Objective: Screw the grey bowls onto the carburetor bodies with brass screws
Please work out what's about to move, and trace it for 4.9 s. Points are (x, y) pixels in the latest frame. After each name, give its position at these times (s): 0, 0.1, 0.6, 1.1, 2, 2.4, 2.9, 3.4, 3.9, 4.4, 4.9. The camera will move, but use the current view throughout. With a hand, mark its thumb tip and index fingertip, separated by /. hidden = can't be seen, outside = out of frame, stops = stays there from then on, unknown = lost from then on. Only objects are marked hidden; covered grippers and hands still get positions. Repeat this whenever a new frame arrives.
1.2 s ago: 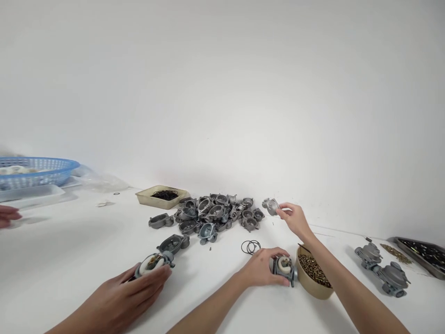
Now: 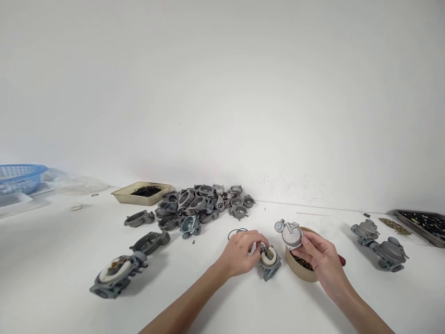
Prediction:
grey carburetor bowl: (291, 235) (291, 235) (290, 236) (288, 237) (275, 249) (274, 249) (274, 250) (273, 249) (270, 248) (269, 252) (269, 252)
left hand: (256, 251)/(268, 250) (256, 251)/(266, 250) (260, 251)/(265, 249) (267, 251)/(269, 233) (270, 269)/(273, 225) (271, 268)/(275, 225) (269, 269)/(275, 226) (269, 267)/(274, 225) (266, 265)/(273, 225) (265, 267)/(272, 227) (265, 264)/(273, 231)
right hand: (302, 236)/(293, 232) (302, 235)/(293, 232) (302, 236)/(292, 234) (299, 239)/(290, 236) (281, 257)/(281, 240) (280, 260)/(277, 241) (279, 260)/(277, 243) (279, 259)/(277, 241) (270, 259)/(273, 239) (268, 267)/(272, 244) (278, 264)/(275, 250)

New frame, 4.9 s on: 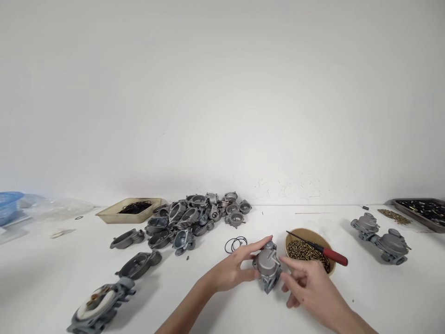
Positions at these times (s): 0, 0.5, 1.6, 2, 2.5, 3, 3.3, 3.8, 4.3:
grey carburetor bowl: (268, 261) (269, 266) (275, 269) stops
brass screw: hidden hidden hidden hidden (286, 256) (287, 274) (286, 274) (285, 275) hidden
left hand: (265, 274)/(271, 237) (276, 284)/(280, 246) (287, 288)/(286, 249) (286, 288)/(286, 249) (286, 289)/(285, 249) (285, 289)/(286, 249) (284, 288)/(286, 249) stops
right hand: (278, 273)/(275, 256) (311, 254)/(305, 261) (314, 255)/(307, 262) (307, 252)/(305, 262) (291, 254)/(285, 260) (286, 267)/(287, 275) (286, 264)/(286, 262) (287, 274)/(285, 281) (304, 246)/(294, 250)

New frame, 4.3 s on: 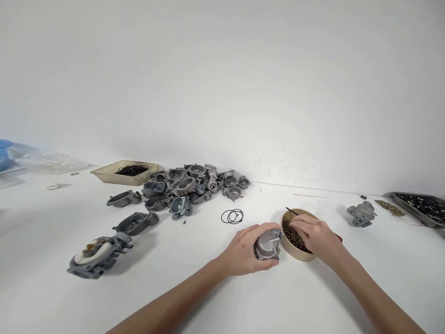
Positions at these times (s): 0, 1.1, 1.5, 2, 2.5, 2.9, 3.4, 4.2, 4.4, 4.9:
red-handled screwdriver: (321, 229) (321, 229) (321, 229) (321, 229) (321, 229) (321, 229) (321, 229) (319, 228) (320, 228) (318, 184)
brass screw: hidden hidden hidden (284, 229) (272, 261) (271, 260) (267, 259) hidden hidden hidden
left hand: (276, 263)/(281, 230) (274, 276)/(278, 231) (271, 272)/(278, 233) (275, 271)/(277, 232) (277, 269)/(277, 233) (277, 267)/(277, 233) (278, 267)/(277, 234) (260, 256)/(279, 242) (276, 262)/(275, 243) (276, 262)/(282, 242)
right hand: (299, 226)/(288, 228) (302, 236)/(297, 245) (296, 236)/(296, 242) (292, 233)/(284, 237) (277, 261)/(274, 266) (279, 255)/(274, 264) (272, 261)/(267, 259) (311, 229)/(317, 225) (320, 229)/(323, 228) (314, 183)/(324, 180)

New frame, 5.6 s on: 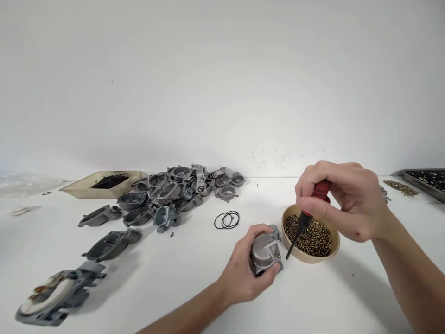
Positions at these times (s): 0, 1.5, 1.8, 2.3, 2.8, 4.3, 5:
red-handled screwdriver: (306, 215) (296, 219) (295, 221) (292, 223) (289, 227) (292, 237) (290, 238)
right hand: (297, 197)/(310, 208) (286, 203)/(297, 212) (283, 206)/(294, 213) (293, 215)/(274, 204) (292, 223)/(266, 200) (298, 234)/(274, 224) (301, 229)/(268, 219)

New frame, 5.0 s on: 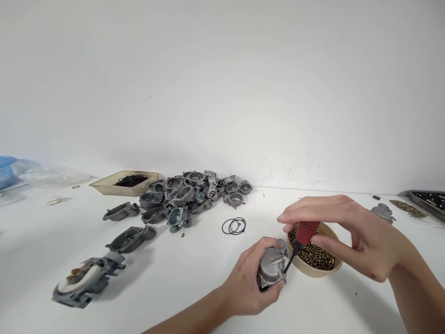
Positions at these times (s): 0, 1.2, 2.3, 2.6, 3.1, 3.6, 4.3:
red-handled screwdriver: (299, 244) (294, 239) (292, 241) (291, 232) (291, 231) (298, 226) (283, 247)
left hand: (278, 282)/(281, 250) (279, 283)/(282, 250) (279, 278)/(280, 247) (278, 276)/(278, 245) (277, 271)/(278, 244) (286, 282)/(283, 244) (284, 280)/(281, 244)
right hand: (308, 238)/(281, 226) (295, 243)/(284, 222) (300, 234)/(276, 213) (289, 232)/(286, 208) (287, 230)/(284, 213) (300, 221)/(288, 204) (285, 246)/(282, 223)

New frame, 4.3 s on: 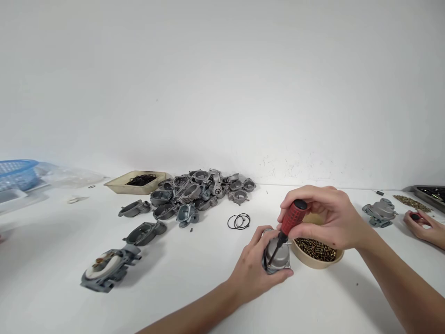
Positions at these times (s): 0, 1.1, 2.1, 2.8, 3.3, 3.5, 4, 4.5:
red-handled screwdriver: (284, 234) (271, 230) (271, 237) (273, 235) (276, 231) (276, 231) (279, 234) (279, 238)
left hand: (286, 270)/(283, 236) (287, 270)/(282, 231) (288, 271)/(283, 232) (285, 281)/(289, 245) (283, 280)/(290, 233) (282, 282)/(296, 238) (286, 283)/(296, 241) (287, 282)/(295, 242)
right hand: (285, 233)/(282, 213) (275, 226)/(257, 197) (276, 232)/(256, 207) (278, 230)/(259, 211) (278, 225)/(261, 206) (281, 225)/(262, 206) (287, 226)/(264, 204) (288, 231)/(264, 210)

